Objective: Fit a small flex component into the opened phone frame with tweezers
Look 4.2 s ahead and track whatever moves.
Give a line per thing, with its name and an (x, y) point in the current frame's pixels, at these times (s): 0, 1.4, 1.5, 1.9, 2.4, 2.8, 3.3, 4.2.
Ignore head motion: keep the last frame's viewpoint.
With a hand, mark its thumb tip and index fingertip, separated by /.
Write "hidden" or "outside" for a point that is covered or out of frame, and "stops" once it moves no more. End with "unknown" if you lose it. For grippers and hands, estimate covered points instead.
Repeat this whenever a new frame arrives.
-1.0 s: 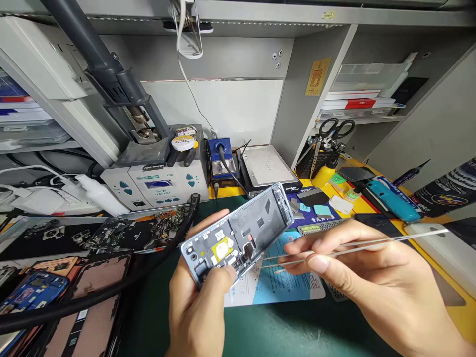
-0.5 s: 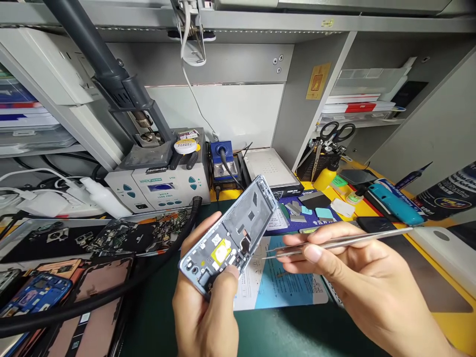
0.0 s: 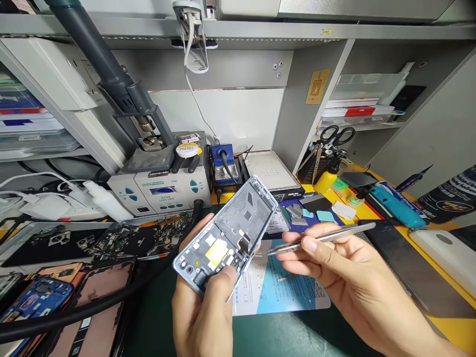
long metal tweezers: (318, 239) (325, 248) (325, 248) (354, 276) (351, 269) (330, 246) (348, 305) hidden
left hand: (229, 255)/(205, 220) (222, 247)/(207, 212) (224, 249)/(204, 213) (224, 251)/(202, 216) (226, 250)/(205, 215) (229, 254)/(212, 217) stops
right hand: (303, 237)/(302, 236) (303, 244)/(298, 242) (303, 244)/(298, 241) (307, 270)/(314, 270) (309, 263)/(316, 266) (309, 247)/(308, 247) (311, 291)/(317, 288) unknown

